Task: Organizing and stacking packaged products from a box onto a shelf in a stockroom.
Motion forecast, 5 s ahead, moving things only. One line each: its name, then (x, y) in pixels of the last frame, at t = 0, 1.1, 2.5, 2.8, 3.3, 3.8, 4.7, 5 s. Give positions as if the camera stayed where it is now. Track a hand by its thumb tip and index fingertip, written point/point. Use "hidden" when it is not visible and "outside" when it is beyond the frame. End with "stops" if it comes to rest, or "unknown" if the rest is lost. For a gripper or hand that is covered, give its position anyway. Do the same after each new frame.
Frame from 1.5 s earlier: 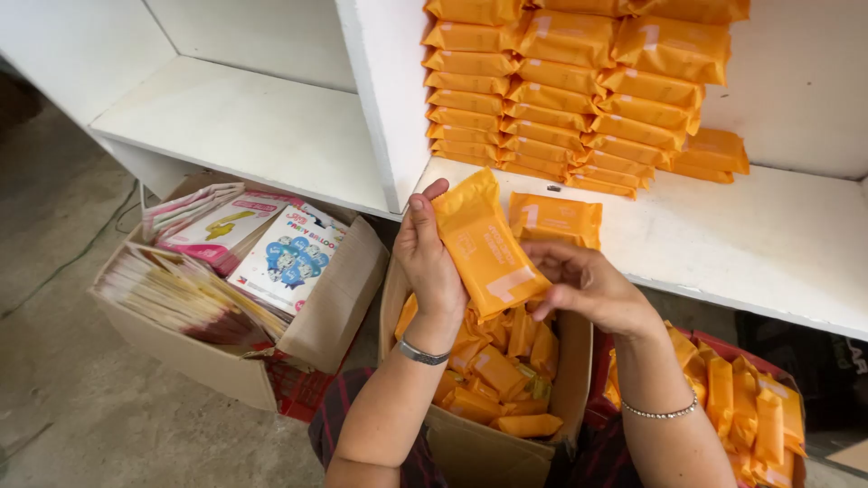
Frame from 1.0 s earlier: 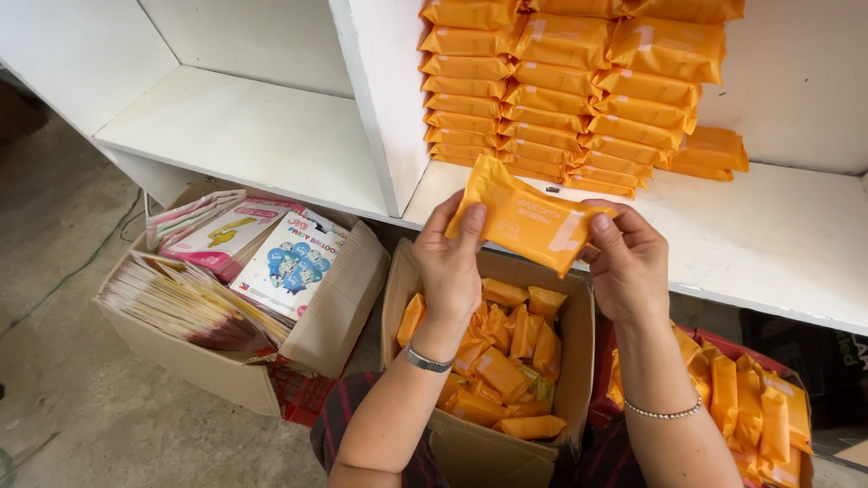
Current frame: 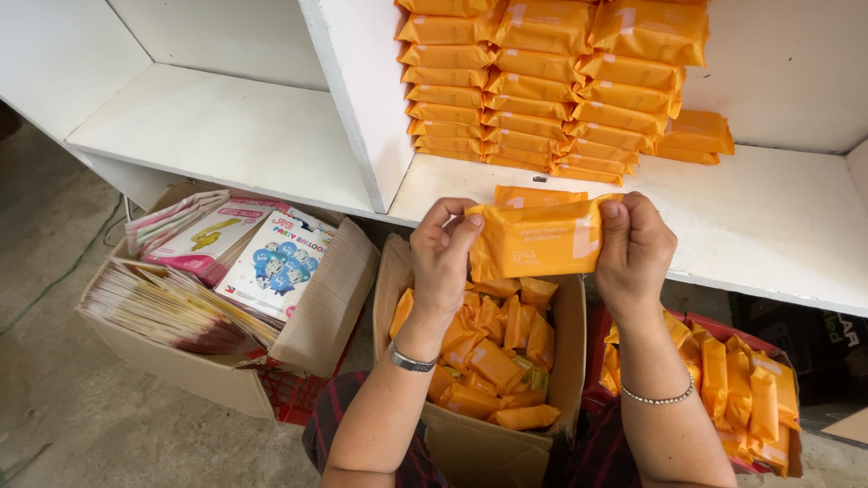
orange soap packet: (540, 239) (527, 276) (523, 278) (522, 285) (530, 286) stops
left hand: (476, 216)/(480, 213) (528, 242)/(526, 241) (509, 231)/(515, 227) (510, 233)/(519, 227) (522, 237)/(511, 212) (522, 237)/(512, 240) (528, 245)/(515, 243) (521, 236)/(511, 237)
right hand: (611, 200)/(608, 219) (559, 234)/(561, 236) (551, 241)/(547, 229) (571, 243)/(549, 236) (542, 246)/(544, 237) (528, 255)/(529, 252) stops

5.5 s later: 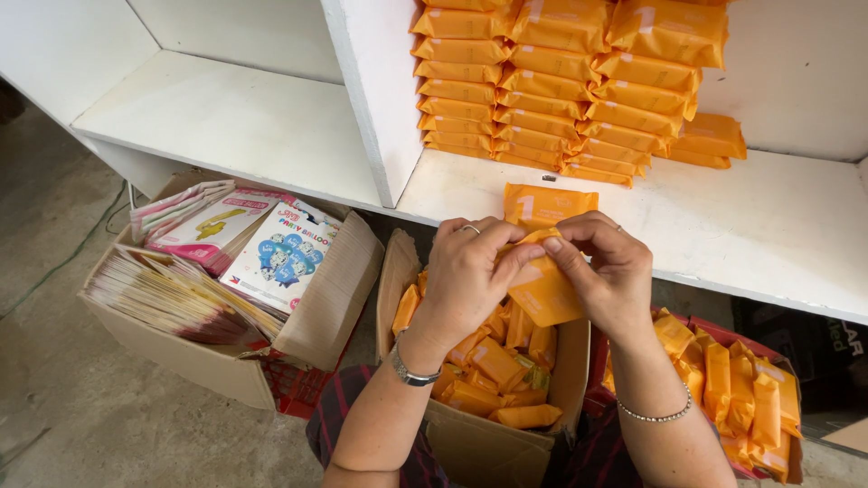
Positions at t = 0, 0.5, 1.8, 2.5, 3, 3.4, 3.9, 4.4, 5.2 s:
orange soap packet: (545, 279) (545, 277) (542, 273) (543, 275) (535, 271) (537, 270) (538, 271) (538, 271) (525, 270)
left hand: (537, 249)/(522, 246) (536, 245)/(525, 230) (547, 239)/(543, 230) (541, 241)/(531, 240) (490, 221)/(502, 249) (506, 223)/(509, 260) (514, 226)/(528, 244) (526, 228)/(533, 233) (491, 218)/(514, 229)
right hand: (551, 243)/(555, 240) (569, 230)/(565, 231) (596, 223)/(555, 226) (569, 232)/(541, 227) (575, 227)/(544, 221) (578, 226)/(553, 227) (581, 226)/(557, 227) (573, 228)/(549, 230) (565, 223)/(538, 224)

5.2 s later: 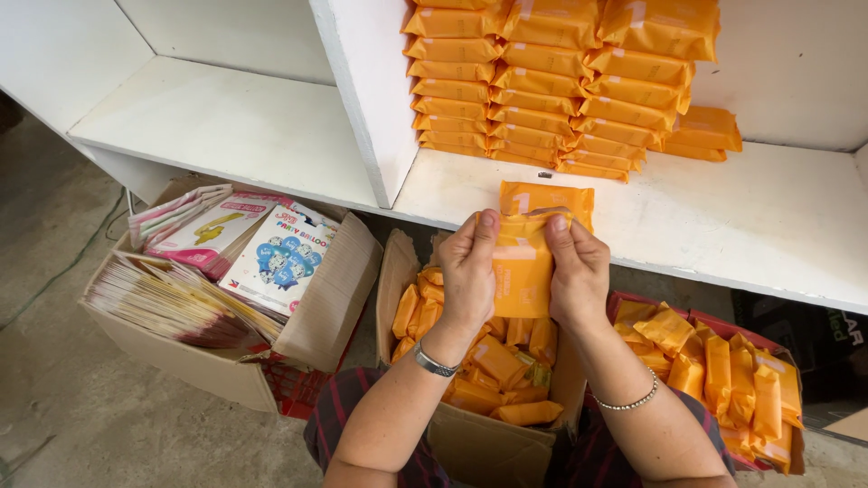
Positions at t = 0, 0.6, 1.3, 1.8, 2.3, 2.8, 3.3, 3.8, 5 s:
orange soap packet: (521, 267) (534, 264) (523, 197) (522, 225) (533, 240) (533, 230) (545, 195) (537, 224) (559, 226)
left hand: (486, 215)/(509, 226) (496, 212)/(526, 221) (472, 199)/(471, 188) (459, 191)/(459, 201) (469, 201)/(464, 233) (469, 204)/(491, 199) (490, 217)/(469, 205) (478, 199)/(485, 213) (507, 215)/(493, 248)
right hand: (560, 219)/(533, 221) (590, 204)/(555, 210) (571, 200)/(572, 174) (579, 202)/(558, 194) (609, 203)/(575, 215) (593, 190)/(583, 179) (674, 219)/(583, 210) (597, 205)/(576, 193) (653, 199)/(605, 206)

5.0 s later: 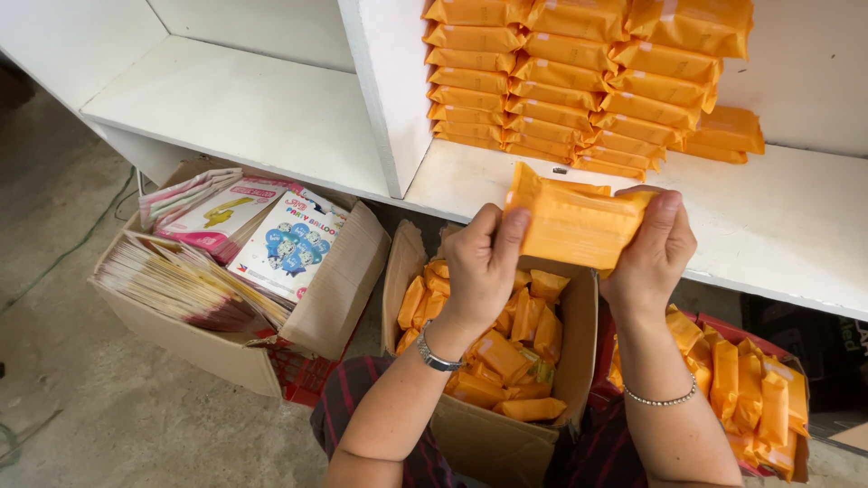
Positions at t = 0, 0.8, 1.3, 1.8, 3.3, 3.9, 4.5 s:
orange soap packet: (575, 224) (546, 233) (547, 230) (544, 245) (540, 224) (553, 226) (548, 227)
left hand: (522, 211)/(507, 244) (472, 190)/(492, 219) (487, 196)/(492, 222) (486, 195)/(490, 231) (464, 191)/(501, 188) (535, 259)/(532, 213) (515, 229)/(504, 201)
right hand: (675, 198)/(623, 204) (642, 190)/(596, 196) (619, 198)/(602, 211) (612, 204)/(608, 210) (663, 201)/(633, 183) (562, 243)/(574, 204) (560, 251)/(575, 211)

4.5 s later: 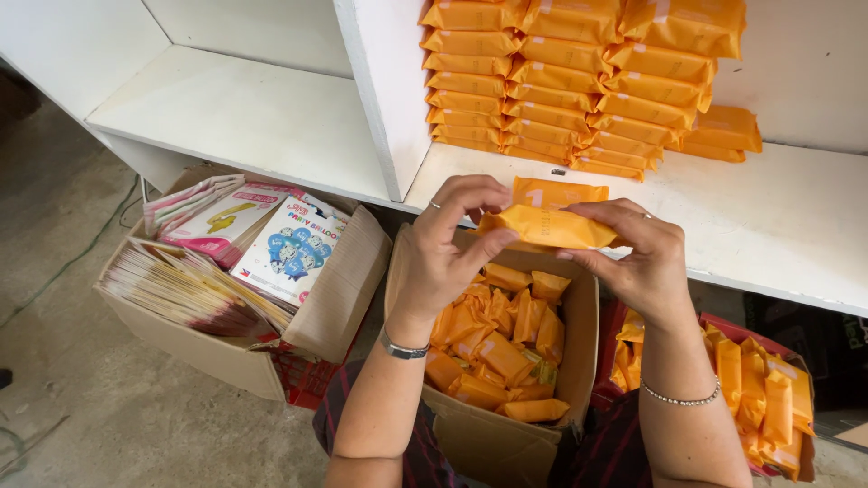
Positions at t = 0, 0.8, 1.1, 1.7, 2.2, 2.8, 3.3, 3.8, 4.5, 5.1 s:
orange soap packet: (549, 226) (558, 233) (565, 272) (554, 248) (558, 249) (556, 248) (577, 214) (560, 271) (548, 270) (548, 278)
left hand: (516, 228)/(505, 200) (505, 208)/(507, 212) (502, 278)/(485, 258) (481, 201)/(491, 236) (490, 206)/(487, 239) (481, 201)/(503, 232) (568, 247)/(526, 181) (562, 249)/(557, 232) (525, 223)/(526, 244) (511, 218)/(531, 245)
right hand: (562, 251)/(576, 210) (629, 196)/(600, 194) (655, 297)/(619, 250) (638, 201)/(609, 228) (642, 200)/(622, 230) (643, 206)/(623, 233) (679, 207)/(640, 206) (572, 233)/(572, 231) (580, 226)/(581, 206) (588, 222)/(579, 230)

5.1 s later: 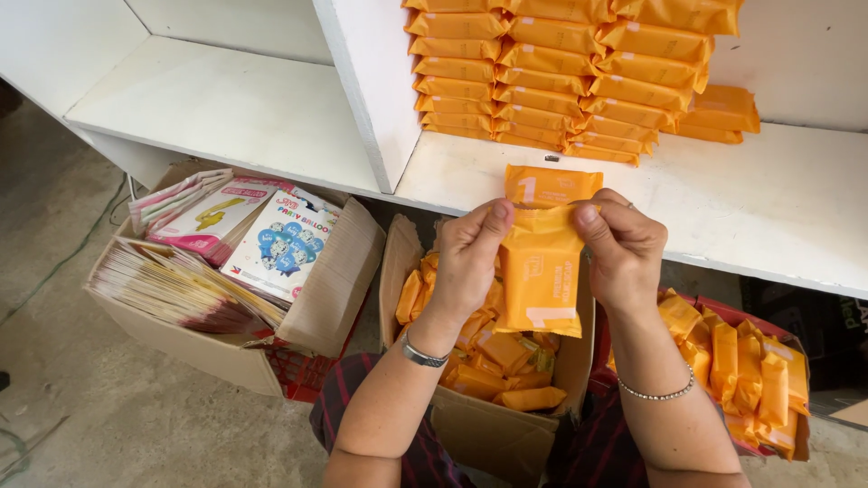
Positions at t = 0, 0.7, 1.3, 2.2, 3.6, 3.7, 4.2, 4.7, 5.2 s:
orange soap packet: (541, 268) (541, 260) (549, 260) (587, 192) (531, 223) (528, 225) (529, 233) (527, 234) (544, 235)
left hand: (501, 209)/(523, 236) (533, 219)/(539, 214) (488, 193)/(541, 188) (551, 230)/(535, 193) (473, 181)/(474, 203) (470, 179)/(466, 205) (465, 180)/(470, 199) (465, 184)/(468, 212) (492, 213)/(485, 240)
right hand: (580, 211)/(572, 219) (572, 205)/(568, 212) (589, 193)/(573, 197) (649, 177)/(632, 180) (597, 178)/(573, 185) (594, 180)/(574, 190) (600, 192)/(585, 203) (599, 191)/(589, 199) (607, 186)/(591, 203)

